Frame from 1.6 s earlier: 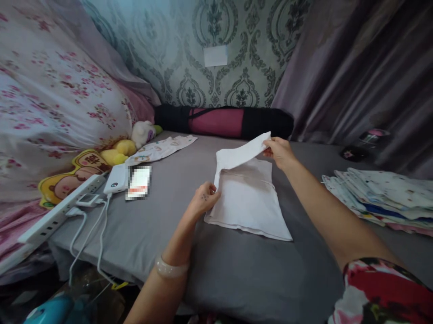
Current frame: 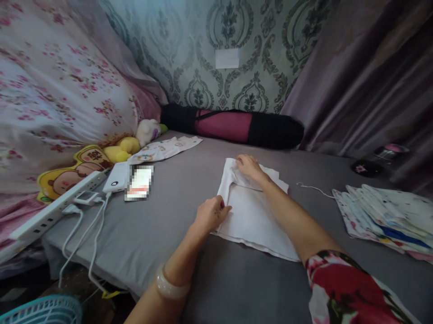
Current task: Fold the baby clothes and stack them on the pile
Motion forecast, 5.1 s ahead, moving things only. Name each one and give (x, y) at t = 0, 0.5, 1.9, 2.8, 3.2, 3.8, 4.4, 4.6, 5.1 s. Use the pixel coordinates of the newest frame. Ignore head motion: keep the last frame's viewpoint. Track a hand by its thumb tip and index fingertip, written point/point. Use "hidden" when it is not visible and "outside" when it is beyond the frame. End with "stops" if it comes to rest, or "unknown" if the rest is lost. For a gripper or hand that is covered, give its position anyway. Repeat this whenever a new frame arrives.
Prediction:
left hand: (228, 207)/(224, 209) (226, 208)/(223, 210) (222, 205)/(225, 207) (201, 185)/(203, 187) (201, 185)/(203, 187) (205, 187)/(205, 189) (221, 198)/(224, 196) (218, 194)/(220, 193) (232, 205)/(228, 191)
right hand: (239, 161)/(237, 161) (230, 161)/(228, 161) (220, 170)/(225, 162) (211, 191)/(218, 180) (204, 214)/(212, 197) (211, 245)/(207, 225) (246, 263)/(230, 260) (265, 234)/(254, 235) (291, 210)/(287, 212)

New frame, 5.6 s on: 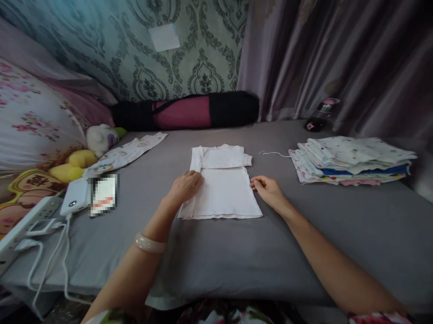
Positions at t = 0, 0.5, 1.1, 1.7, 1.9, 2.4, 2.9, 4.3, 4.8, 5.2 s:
white long-sleeved baby shirt: (222, 182) (222, 182) (222, 182) (222, 182) (222, 182) (222, 182) (222, 182) (222, 183) (208, 180) (197, 187)
left hand: (202, 180)/(202, 180) (195, 174)/(199, 172) (197, 167)/(200, 167) (197, 167)/(201, 158) (198, 167)/(201, 157) (197, 167)/(200, 158) (197, 169)/(198, 160) (195, 181)/(196, 180) (173, 180)/(174, 180) (173, 174)/(172, 175)

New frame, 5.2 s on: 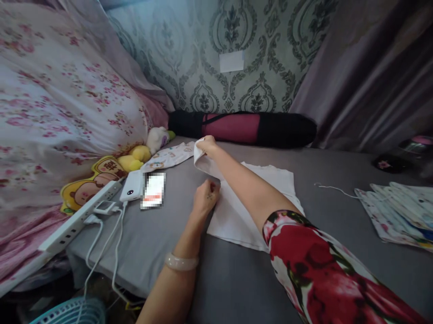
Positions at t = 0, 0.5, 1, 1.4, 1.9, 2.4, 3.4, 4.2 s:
white long-sleeved baby shirt: (244, 208) (257, 204) (262, 207) (260, 208) (255, 208) stops
left hand: (218, 187)/(216, 188) (230, 191)/(230, 183) (232, 197)/(234, 188) (234, 196)/(237, 191) (225, 193)/(231, 185) (223, 193)/(228, 188) (223, 192)/(228, 184) (230, 196)/(231, 186)
right hand: (197, 145)/(196, 142) (233, 148)/(232, 143) (275, 167)/(273, 162) (281, 177)/(278, 171) (231, 160)/(234, 164) (229, 162)/(229, 162) (225, 172)/(225, 165) (250, 182)/(250, 173)

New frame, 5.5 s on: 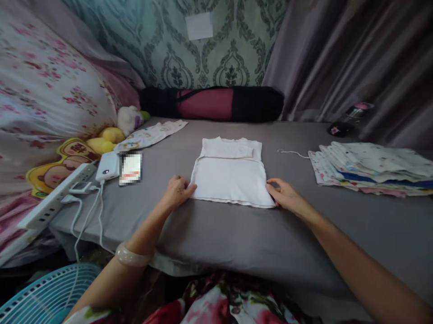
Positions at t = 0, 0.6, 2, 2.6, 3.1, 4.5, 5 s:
white long-sleeved baby shirt: (231, 172) (232, 171) (234, 149) stops
left hand: (194, 185)/(189, 190) (196, 195)/(197, 184) (204, 138)/(207, 138) (205, 141)/(205, 141) (224, 142)/(222, 138) (212, 147)/(209, 142) (218, 144)/(215, 139)
right hand: (266, 185)/(264, 184) (271, 209)/(262, 194) (262, 140)/(262, 140) (260, 142)/(261, 144) (242, 140)/(242, 137) (244, 147)/(250, 142) (243, 144)/(247, 138)

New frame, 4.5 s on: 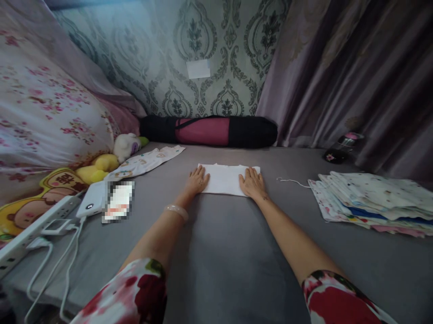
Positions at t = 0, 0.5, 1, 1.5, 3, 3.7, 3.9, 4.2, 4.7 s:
left hand: (208, 175)/(205, 169) (214, 173)/(211, 167) (220, 175)/(217, 169) (227, 177)/(225, 172) (199, 179)/(200, 176) (193, 179)/(196, 175) (191, 177)/(194, 172) (189, 176)/(191, 172) (199, 179)/(198, 171)
right hand: (241, 176)/(248, 169) (240, 173)/(244, 166) (238, 176)/(240, 168) (231, 175)/(231, 168) (214, 173)/(218, 168) (207, 173)/(211, 168) (199, 171)/(202, 164) (194, 172)/(198, 165) (205, 169)/(205, 164)

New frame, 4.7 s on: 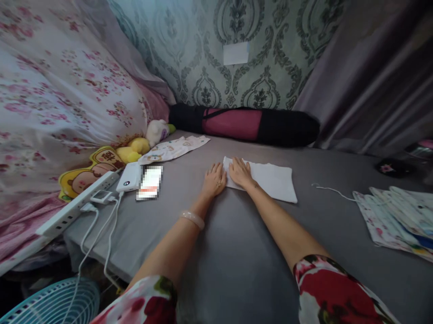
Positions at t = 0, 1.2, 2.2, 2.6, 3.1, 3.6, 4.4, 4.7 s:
white long-sleeved baby shirt: (260, 179) (260, 179) (260, 179) (258, 178) (256, 179) (259, 178) (267, 175) (266, 193)
left hand: (224, 173)/(223, 165) (234, 181)/(231, 170) (236, 179)/(232, 173) (235, 164)/(233, 165) (231, 164)/(232, 161) (228, 162)/(233, 160) (224, 159)/(230, 158) (220, 180)/(227, 178)
right hand: (231, 164)/(231, 158) (252, 174)/(254, 167) (274, 176)/(280, 171) (280, 171)/(279, 174) (279, 173)/(278, 170) (281, 172)/(281, 169) (304, 175)/(298, 173) (300, 199)/(292, 196)

